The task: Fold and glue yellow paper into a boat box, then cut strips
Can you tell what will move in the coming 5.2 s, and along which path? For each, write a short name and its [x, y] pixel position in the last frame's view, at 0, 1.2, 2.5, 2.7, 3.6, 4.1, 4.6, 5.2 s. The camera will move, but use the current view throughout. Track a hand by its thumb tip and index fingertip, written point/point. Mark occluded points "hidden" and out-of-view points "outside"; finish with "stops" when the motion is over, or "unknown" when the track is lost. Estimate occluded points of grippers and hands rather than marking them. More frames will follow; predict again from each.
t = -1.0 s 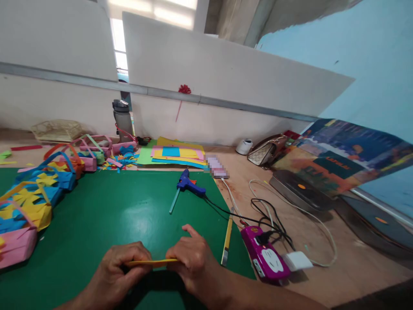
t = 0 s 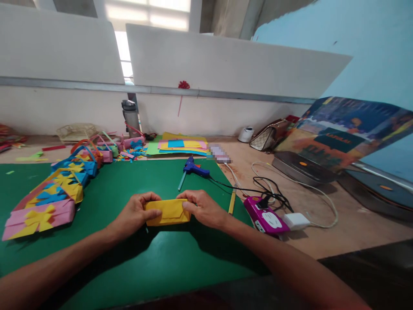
yellow paper boat box: [168, 212] [167, 212] [149, 190] stops
long yellow paper strip: hidden hidden hidden hidden [188, 144] [188, 143] [187, 132] [181, 128]
left hand: [164, 212]/[161, 206] [170, 214]/[161, 208] [137, 178]/[138, 174] [157, 176]/[158, 166] unknown
right hand: [185, 203]/[175, 205] [178, 214]/[183, 214] [175, 176]/[178, 178] [190, 157]/[190, 154] [199, 147]/[199, 142] [198, 147]/[198, 142] [196, 133]/[197, 130] [187, 122]/[189, 120]

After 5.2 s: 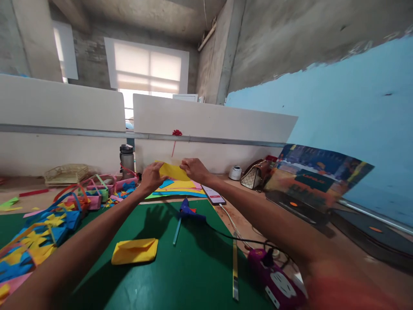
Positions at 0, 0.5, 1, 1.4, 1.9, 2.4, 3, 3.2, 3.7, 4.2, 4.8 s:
long yellow paper strip: [173, 172] outside outside [175, 279] [144, 303] [159, 303] [162, 300] [162, 304] [159, 307] [158, 305] [168, 299]
left hand: [166, 175]/[163, 164] [166, 285]/[166, 239] outside/[164, 292] outside/[173, 288] outside outside outside [132, 307]/outside outside [131, 295]/[137, 276] outside/[172, 302]
right hand: [178, 168]/[180, 166] [209, 295]/[198, 303] [193, 289]/[184, 294] [195, 268]/[194, 279] [208, 273]/[200, 281] [195, 294]/[195, 308] [193, 298]/outside [192, 291]/[199, 307] [186, 293]/[184, 301] [182, 288]/[189, 298] [180, 279]/[186, 297]

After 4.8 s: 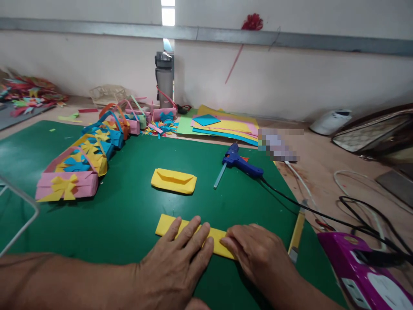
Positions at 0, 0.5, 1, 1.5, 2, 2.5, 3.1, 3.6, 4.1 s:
left hand: outside/[213, 242] outside/[213, 241] outside/[214, 241] outside/[215, 241] outside/[219, 251] outside/[219, 249] outside/[219, 248] [200, 309]/[220, 259] [194, 299]/[212, 263]
right hand: [228, 231]/[230, 246] [229, 229]/[232, 245] [222, 229]/[230, 246] [222, 227]/[231, 246] [222, 226]/[232, 245] [224, 225]/[231, 242] [225, 224]/[231, 242] [247, 245]/[249, 250] [257, 253]/[268, 270]

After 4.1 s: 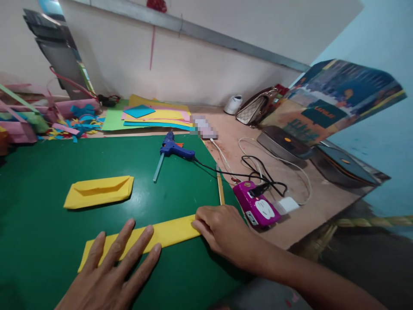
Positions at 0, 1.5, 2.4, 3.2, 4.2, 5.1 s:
long yellow paper strip: [154, 237] [155, 232] [147, 238] [145, 242] [150, 237] [153, 226]
left hand: [147, 296]/[161, 251] outside/[160, 242] [167, 306]/[161, 239] [173, 304]/[184, 243] outside/[144, 248] [143, 225]/[141, 236]
right hand: [195, 221]/[204, 229] [200, 212]/[194, 220] [203, 246]/[191, 228] [184, 263]/[178, 239] [188, 255]/[183, 232] [182, 226]/[181, 229]

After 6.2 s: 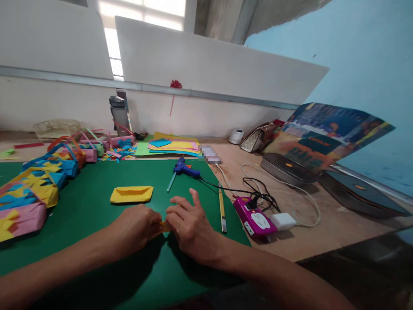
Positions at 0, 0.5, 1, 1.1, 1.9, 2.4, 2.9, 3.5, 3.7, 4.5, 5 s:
long yellow paper strip: [159, 226] [156, 215] [161, 214] [164, 219] [158, 209] [160, 226] [165, 222] [165, 222] [162, 225] [145, 221] [141, 222]
yellow utility knife: [222, 211] [222, 211] [222, 211] [222, 211] [222, 211] [222, 211] [222, 200] [203, 209] [205, 210] [200, 206] [206, 215]
left hand: [159, 223]/[148, 236] [149, 211]/[149, 225] [150, 209]/[150, 221] [155, 217]/[156, 227] unknown
right hand: [172, 218]/[167, 222] [182, 215]/[177, 221] [174, 215]/[173, 212] [175, 218]/[174, 222] [193, 207]/[189, 216] [175, 225]/[174, 222] [214, 211]/[215, 203] [227, 219]/[210, 205] [216, 217]/[207, 210] [208, 212]/[199, 204] [211, 224]/[202, 218]

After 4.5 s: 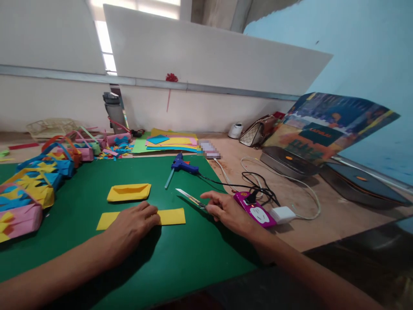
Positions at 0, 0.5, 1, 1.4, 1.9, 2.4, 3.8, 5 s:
long yellow paper strip: [143, 218] [139, 220] [140, 220] [147, 222] [146, 223] [145, 223] [152, 218] [153, 216]
yellow utility knife: [197, 202] [202, 211] [204, 221] [195, 214] [194, 216] [183, 218] [194, 207] [179, 217]
left hand: [150, 219]/[158, 225] [147, 219]/[157, 222] [149, 218]/[154, 220] [153, 215]/[163, 210] [155, 215]/[165, 210] [154, 214]/[164, 210] [174, 202]/[181, 201] [151, 215]/[162, 211]
right hand: [206, 207]/[198, 199] [210, 219]/[201, 214] [211, 224]/[209, 226] [203, 213]/[203, 218] [206, 214]/[205, 221] [199, 216]/[197, 223] [206, 205]/[198, 207] [193, 213]/[191, 219]

